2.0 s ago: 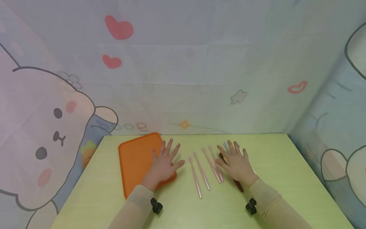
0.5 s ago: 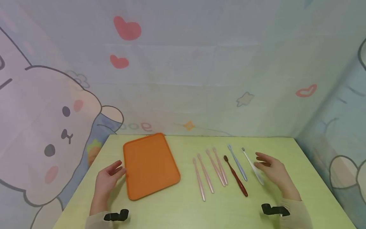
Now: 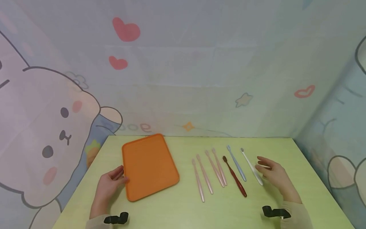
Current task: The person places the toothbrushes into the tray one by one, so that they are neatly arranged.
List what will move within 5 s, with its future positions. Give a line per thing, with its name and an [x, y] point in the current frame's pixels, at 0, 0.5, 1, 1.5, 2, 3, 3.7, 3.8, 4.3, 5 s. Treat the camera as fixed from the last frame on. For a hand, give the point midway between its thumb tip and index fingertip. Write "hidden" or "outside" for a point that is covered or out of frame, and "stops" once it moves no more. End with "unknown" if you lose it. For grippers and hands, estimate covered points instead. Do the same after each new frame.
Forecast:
orange tray: [150, 166] [150, 166] [153, 166] [158, 165] stops
white toothbrush: [252, 167] [252, 167] [252, 167] [252, 167] [252, 168] [251, 169] [252, 169] [252, 168] [249, 166] [213, 162]
left hand: [129, 168] [129, 169] [132, 167] [137, 163] stops
right hand: [251, 159] [251, 160] [250, 163] [248, 164] [247, 165] [246, 168] [247, 167] [247, 166] [244, 163] [210, 161]

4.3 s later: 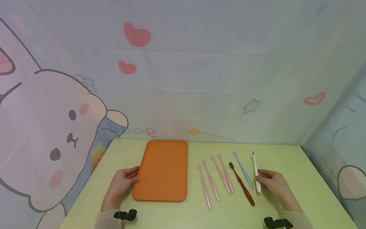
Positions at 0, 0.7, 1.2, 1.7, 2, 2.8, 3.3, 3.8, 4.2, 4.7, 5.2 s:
white toothbrush: [256, 172] [219, 167] [190, 167] [170, 170] [162, 171] [152, 170] [148, 169] [145, 170] stops
right hand: [251, 169] [216, 166] [189, 165] [169, 168] [162, 170] [151, 169] [148, 167] [145, 169] stops

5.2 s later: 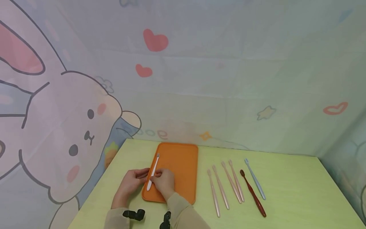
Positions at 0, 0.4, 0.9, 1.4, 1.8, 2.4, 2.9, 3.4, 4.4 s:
right hand: [154, 171] [153, 171] [153, 172] [154, 171] [155, 171] [160, 168] [169, 167] [184, 162] [245, 163]

